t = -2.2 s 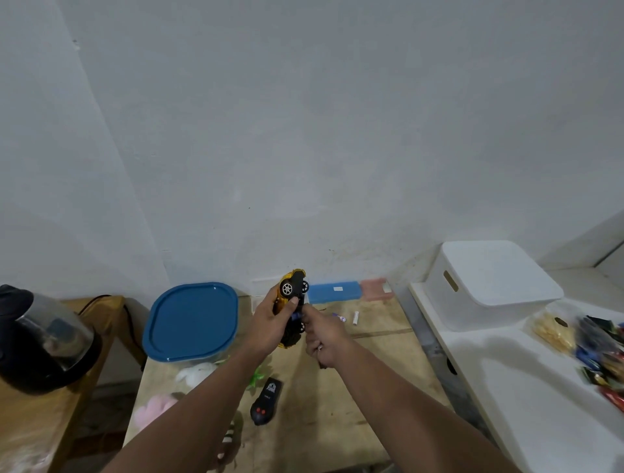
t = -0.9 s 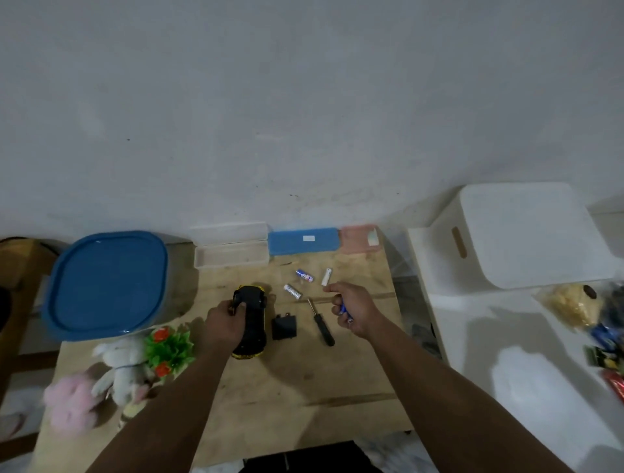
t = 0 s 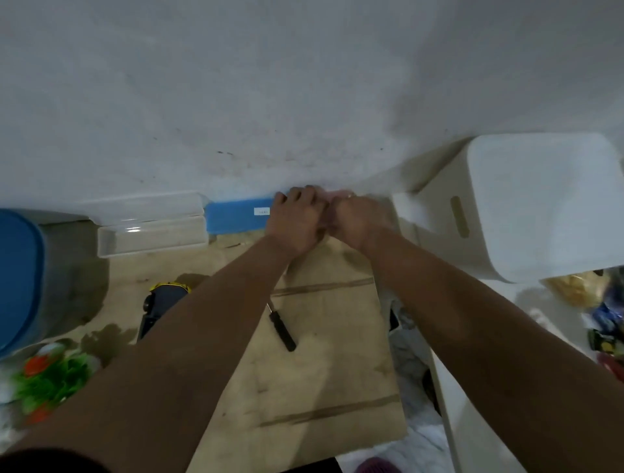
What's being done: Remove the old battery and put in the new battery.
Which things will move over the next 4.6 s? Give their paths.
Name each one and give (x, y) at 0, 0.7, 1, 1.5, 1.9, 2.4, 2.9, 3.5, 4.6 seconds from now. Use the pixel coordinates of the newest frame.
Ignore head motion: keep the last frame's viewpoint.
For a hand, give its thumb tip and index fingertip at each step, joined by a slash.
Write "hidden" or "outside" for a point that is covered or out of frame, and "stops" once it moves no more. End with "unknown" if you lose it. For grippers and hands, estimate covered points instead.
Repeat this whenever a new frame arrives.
yellow and black toy car: (163, 304) (163, 304) (163, 304) (163, 304) (163, 304) (163, 304) (163, 304) (163, 304) (164, 324)
blue AA battery: hidden hidden hidden (340, 251) (359, 253) (336, 225) (335, 225) hidden hidden
left hand: (321, 229)/(317, 204) (329, 218)/(319, 198) (313, 211)/(316, 188) (319, 200)/(317, 193) (312, 199)/(315, 189) (323, 207)/(319, 191) (322, 220)/(318, 205) (305, 233)/(313, 206) (188, 333)/(156, 306)
right hand: (329, 219)/(331, 209) (330, 213)/(345, 190) (335, 213)/(340, 208) (332, 226)/(324, 214) (353, 250)/(355, 240) (332, 229)/(328, 220) (344, 239)/(339, 215) (335, 245)/(331, 215) (249, 301)/(231, 276)

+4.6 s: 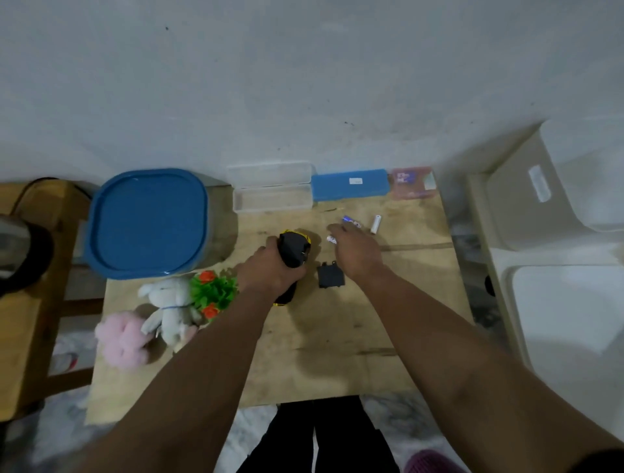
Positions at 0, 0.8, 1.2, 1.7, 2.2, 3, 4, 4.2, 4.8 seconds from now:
yellow and black toy car: (291, 259) (266, 235) (267, 228) (303, 213) (311, 221) (302, 226) (320, 229) (320, 229) (287, 226)
white AA battery: (331, 239) (287, 194) (272, 202) (306, 201) (310, 205) (299, 214) hidden hidden (283, 213)
blue and white AA battery: (351, 221) (351, 221) (351, 221) (351, 221) (351, 221) (341, 195) (318, 214) (319, 214) (289, 221)
left hand: (307, 268)/(279, 249) (243, 183)/(284, 203) (240, 184)/(293, 199) (286, 185)/(314, 190) (310, 204)/(302, 200) (283, 209)/(309, 207) (308, 198)/(325, 209) (319, 213)/(324, 214) (287, 218)/(285, 212)
right hand: (348, 253)/(332, 233) (289, 191)/(295, 173) (273, 199)/(285, 185) (314, 206)/(322, 190) (382, 233)/(378, 227) (337, 201)/(343, 189) (322, 220)/(312, 211) (328, 224)/(319, 220) (325, 222)/(311, 215)

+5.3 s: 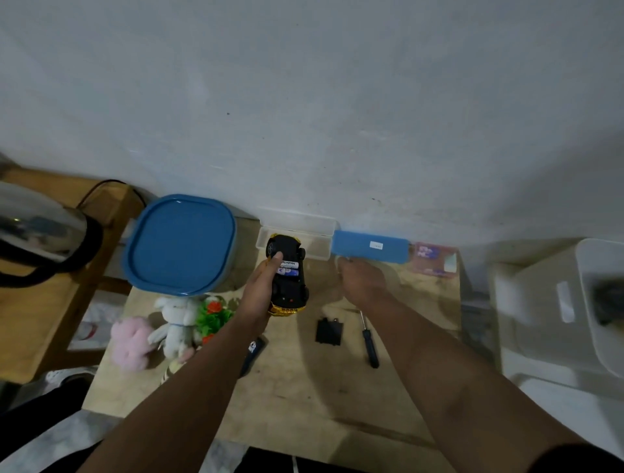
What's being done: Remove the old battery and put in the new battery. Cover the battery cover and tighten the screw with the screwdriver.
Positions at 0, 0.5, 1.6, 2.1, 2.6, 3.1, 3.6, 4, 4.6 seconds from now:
yellow and black toy car: (287, 274) (269, 275) (270, 299) (264, 307) (260, 307) (241, 302) (216, 287) (208, 295) (203, 291)
black battery cover: (329, 332) (329, 332) (329, 332) (328, 329) (328, 331) (309, 290) (224, 276) (220, 279) (215, 275)
white AA battery: (289, 264) (271, 264) (275, 286) (265, 294) (260, 295) (244, 288) hidden hidden hidden
blue and white AA battery: (288, 272) (268, 274) (268, 301) (263, 305) (258, 305) (235, 302) hidden hidden hidden
white AA battery: hidden (349, 280) (267, 307) (264, 310) (260, 310) (241, 306) hidden hidden hidden
left hand: (281, 257)/(289, 260) (258, 256)/(281, 262) (258, 276)/(289, 286) (249, 287)/(273, 293) (243, 289)/(265, 293) (225, 278)/(258, 295) (188, 256)/(241, 267) (182, 266)/(235, 280) (176, 264)/(231, 274)
right hand: (344, 273)/(343, 272) (345, 282)/(349, 273) (273, 316)/(280, 312) (334, 340)/(337, 328) (335, 327)/(336, 326) (326, 290)/(323, 293) (227, 272)/(229, 273) (221, 274)/(224, 274) (213, 271)/(217, 271)

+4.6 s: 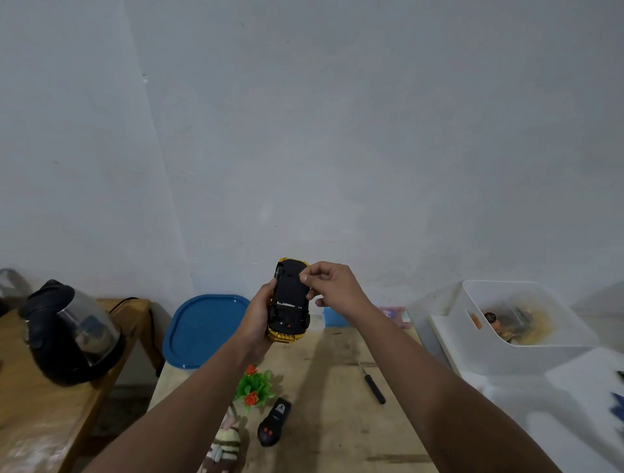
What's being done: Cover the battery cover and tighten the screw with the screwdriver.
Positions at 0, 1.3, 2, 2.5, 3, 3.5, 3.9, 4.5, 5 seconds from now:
yellow and black toy car: (290, 299) (282, 289) (284, 298) (305, 313) (311, 351) (299, 343) (292, 333) (276, 323) (279, 323)
black battery cover: (292, 294) (281, 284) (285, 294) (307, 308) (311, 349) (297, 341) (291, 328) (277, 318) (281, 320)
black-handled screwdriver: (373, 385) (373, 385) (373, 385) (373, 385) (367, 373) (361, 370) (352, 353) (312, 309) (310, 313)
left hand: (279, 282)/(303, 288) (267, 271)/(294, 279) (280, 276)/(296, 280) (303, 295)/(310, 295) (310, 339)/(311, 337) (310, 349)/(303, 338) (305, 334)/(295, 323) (276, 310)/(277, 302) (279, 306)/(280, 299)
right hand: (304, 277)/(302, 280) (296, 268)/(294, 269) (294, 280)/(293, 279) (315, 297)/(323, 293) (359, 368)/(362, 361) (359, 376)/(358, 368) (347, 347)/(350, 342) (311, 314)/(302, 308) (309, 316)/(299, 310)

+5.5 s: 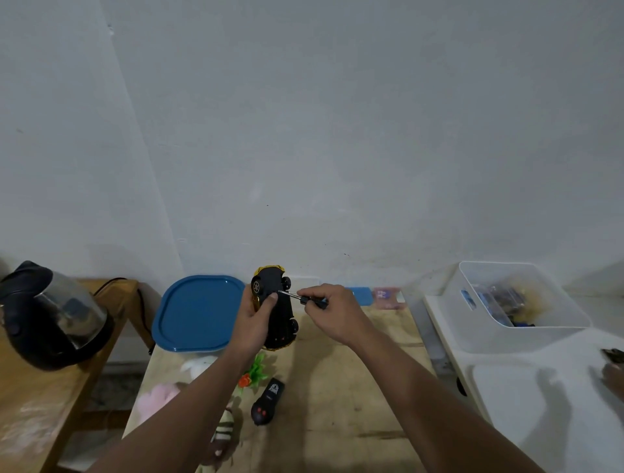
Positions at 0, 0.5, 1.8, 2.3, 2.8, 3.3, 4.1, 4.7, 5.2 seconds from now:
yellow and black toy car: (275, 307) (270, 307) (268, 316) (270, 319) (267, 314) (269, 312) (265, 307) (267, 307) (267, 313)
black battery cover: (278, 305) (276, 306) (275, 315) (275, 318) (271, 311) (272, 309) (273, 308) (275, 308) (275, 314)
black-handled screwdriver: (306, 298) (305, 297) (304, 307) (299, 317) (303, 300) (302, 300) (299, 299) (301, 298) (299, 304)
left hand: (274, 293)/(273, 284) (272, 297)/(266, 280) (271, 307)/(265, 285) (267, 307)/(268, 291) (260, 300)/(262, 291) (262, 297)/(265, 288) (267, 302)/(264, 282) stops
right hand: (309, 302)/(297, 292) (299, 297)/(303, 300) (295, 304)/(306, 304) (296, 289)/(305, 302) (306, 290)/(300, 294) (306, 292)/(299, 293) (301, 291)/(297, 298) (300, 285)/(308, 301) (296, 296)/(311, 306)

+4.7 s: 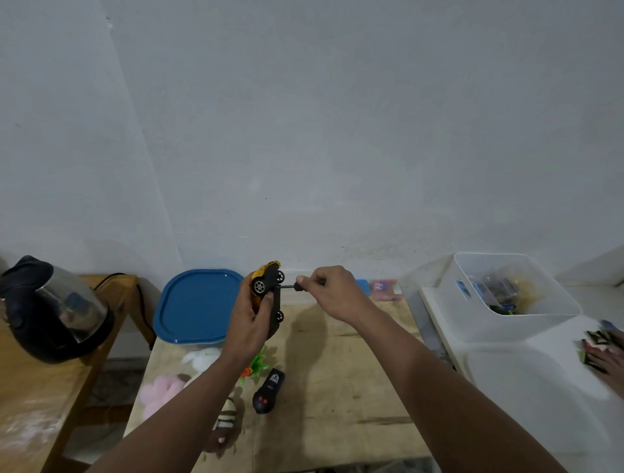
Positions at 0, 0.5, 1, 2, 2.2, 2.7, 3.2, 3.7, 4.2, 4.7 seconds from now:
yellow and black toy car: (267, 297) (268, 303) (269, 309) (267, 313) (266, 314) (267, 314) (274, 312) (298, 315) (330, 326) (335, 330)
black battery cover: (275, 298) (275, 304) (276, 311) (274, 315) (274, 315) (274, 316) (281, 314) (304, 315) hidden hidden
black-handled screwdriver: (301, 286) (300, 292) (303, 298) (302, 303) (300, 305) (300, 305) (308, 304) (331, 303) (368, 307) (371, 309)
left hand: (269, 292)/(264, 272) (269, 296)/(266, 277) (271, 301)/(268, 283) (270, 303)/(269, 286) (268, 303)/(267, 286) (268, 304)/(268, 287) (276, 302)/(276, 286) (298, 321)/(298, 297) (342, 333)/(322, 312) (348, 345)/(327, 315)
right hand: (299, 275)/(308, 291) (296, 286)/(311, 295) (300, 297)/(308, 297) (300, 295)/(314, 308) (300, 299)/(314, 312) (298, 296)/(309, 310) (301, 304)/(311, 301) (325, 299)/(333, 312) (364, 307)/(371, 315) (367, 306)/(370, 314)

